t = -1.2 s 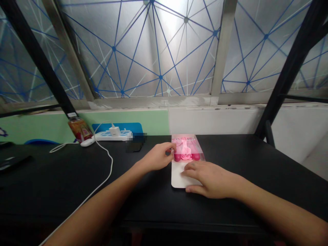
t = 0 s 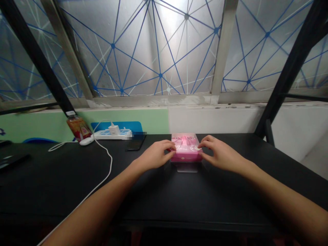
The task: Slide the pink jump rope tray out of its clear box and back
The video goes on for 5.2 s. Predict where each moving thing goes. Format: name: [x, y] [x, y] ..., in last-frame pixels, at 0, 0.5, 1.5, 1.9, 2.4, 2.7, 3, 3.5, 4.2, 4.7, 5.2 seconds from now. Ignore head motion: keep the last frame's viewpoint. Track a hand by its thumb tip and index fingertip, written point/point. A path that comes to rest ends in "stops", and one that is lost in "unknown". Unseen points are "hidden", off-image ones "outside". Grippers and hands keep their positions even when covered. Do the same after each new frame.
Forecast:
left hand: [174, 152]/[177, 152] [174, 152]/[177, 152] [172, 153]/[176, 151] [172, 153]/[175, 151] [173, 153]/[175, 152] [173, 153]/[176, 152] [173, 153]/[176, 151] [175, 154]/[177, 153] [177, 158]/[182, 149] [174, 155]/[179, 150] [172, 157]/[180, 151]
right hand: [201, 154]/[198, 150] [202, 153]/[200, 152] [205, 155]/[200, 155] [205, 155]/[202, 155] [203, 154]/[203, 154] [202, 157]/[198, 158] [196, 169]/[194, 159] [197, 158]/[195, 157] [197, 158]/[192, 147] [198, 157]/[189, 148] [203, 158]/[191, 148]

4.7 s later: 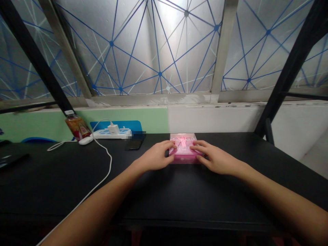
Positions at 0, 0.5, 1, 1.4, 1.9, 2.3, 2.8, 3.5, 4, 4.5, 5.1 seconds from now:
pink jump rope on cardboard tray: [184, 148] [185, 150] [185, 150] [185, 150] [186, 152] [189, 160] [195, 176] [192, 180] stops
clear plastic box: [184, 147] [184, 148] [185, 148] [185, 148] [185, 143] [186, 139] stops
left hand: [174, 156]/[179, 151] [171, 157]/[179, 151] [174, 157]/[180, 151] [177, 153]/[180, 152] [177, 152]/[179, 148] [178, 144]/[179, 142] [178, 141]/[179, 138] [181, 163]/[180, 160] stops
right hand: [198, 157]/[190, 149] [203, 159]/[191, 148] [201, 159]/[191, 150] [200, 155]/[193, 151] [197, 182]/[189, 179] [204, 199]/[190, 202] [213, 197]/[200, 194] [197, 162]/[193, 157] [196, 160]/[195, 158] [198, 163]/[195, 155] [197, 160]/[196, 157]

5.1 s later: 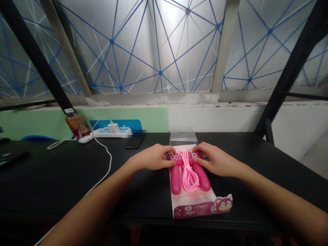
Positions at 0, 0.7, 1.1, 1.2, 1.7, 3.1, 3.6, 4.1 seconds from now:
pink jump rope on cardboard tray: [191, 178] [189, 177] [188, 175] [188, 175] [189, 174] [188, 167] [187, 155] [185, 150]
clear plastic box: [183, 136] [183, 136] [183, 136] [183, 136] [184, 135] [185, 140] stops
left hand: [177, 164]/[176, 157] [177, 163]/[176, 157] [178, 161]/[177, 154] [178, 159]/[177, 153] [173, 145]/[175, 139] [170, 152]/[178, 145] [171, 153]/[177, 150] [172, 152]/[176, 151]
right hand: [195, 159]/[194, 156] [185, 187]/[179, 170] [183, 193]/[173, 174] [182, 193]/[175, 174] [185, 193]/[176, 174] [191, 229]/[183, 202] [187, 192]/[182, 177] [198, 184]/[184, 173]

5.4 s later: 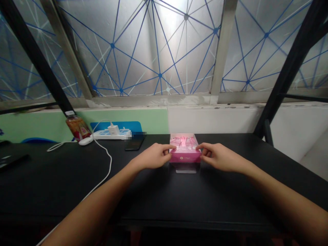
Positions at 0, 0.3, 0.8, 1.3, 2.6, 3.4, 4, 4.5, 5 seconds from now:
right hand: [201, 158]/[196, 153] [201, 156]/[198, 152] [198, 162]/[193, 161] [196, 170]/[193, 162] [198, 156]/[195, 151] [201, 157]/[194, 151] [198, 155]/[196, 152] [199, 157]/[195, 151] [196, 169]/[186, 166]

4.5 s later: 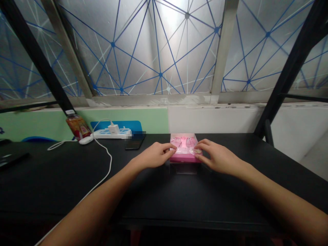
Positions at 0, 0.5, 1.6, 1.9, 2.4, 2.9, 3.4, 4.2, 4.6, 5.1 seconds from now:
pink jump rope on cardboard tray: [184, 149] [185, 151] [190, 170] [193, 179] [193, 180] [192, 182] [189, 182] [190, 182] [190, 182] [189, 179]
clear plastic box: [184, 148] [184, 145] [186, 139] [186, 137] [183, 136] [181, 137] stops
left hand: [175, 152]/[177, 152] [175, 151]/[178, 150] [177, 145]/[176, 145] [176, 141]/[175, 140] [173, 139]/[174, 137] [180, 166]/[178, 160] [177, 166]/[175, 159] [176, 165]/[176, 159] stops
right hand: [199, 157]/[195, 151] [196, 169]/[186, 166] [209, 223]/[198, 221] [225, 240]/[206, 242] [220, 228]/[201, 217] [197, 166]/[196, 159] [195, 165]/[191, 158] [195, 164]/[192, 158] [190, 168]/[188, 162] [182, 197]/[178, 171]

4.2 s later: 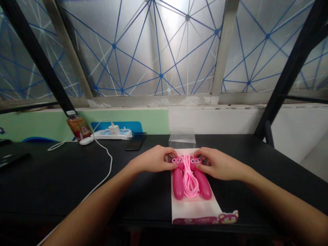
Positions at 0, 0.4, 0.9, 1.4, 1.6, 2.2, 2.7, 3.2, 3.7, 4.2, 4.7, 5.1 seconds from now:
left hand: [178, 167]/[178, 161] [179, 167]/[179, 160] [179, 166]/[179, 158] [177, 166]/[177, 159] [178, 168]/[177, 161] [177, 167]/[177, 160] [179, 163]/[180, 156] [174, 143]/[175, 136] [168, 146]/[172, 140] [166, 148]/[174, 143] [173, 151]/[175, 143] [172, 152]/[175, 144]
right hand: [197, 166]/[194, 160] [192, 169]/[190, 164] [184, 199]/[180, 173] [199, 195]/[183, 167] [202, 166]/[196, 159] [195, 164]/[195, 159] [184, 195]/[176, 174] [189, 202]/[179, 182] [191, 207]/[180, 187] [190, 204]/[179, 183] [190, 208]/[180, 187] [190, 206]/[179, 186]

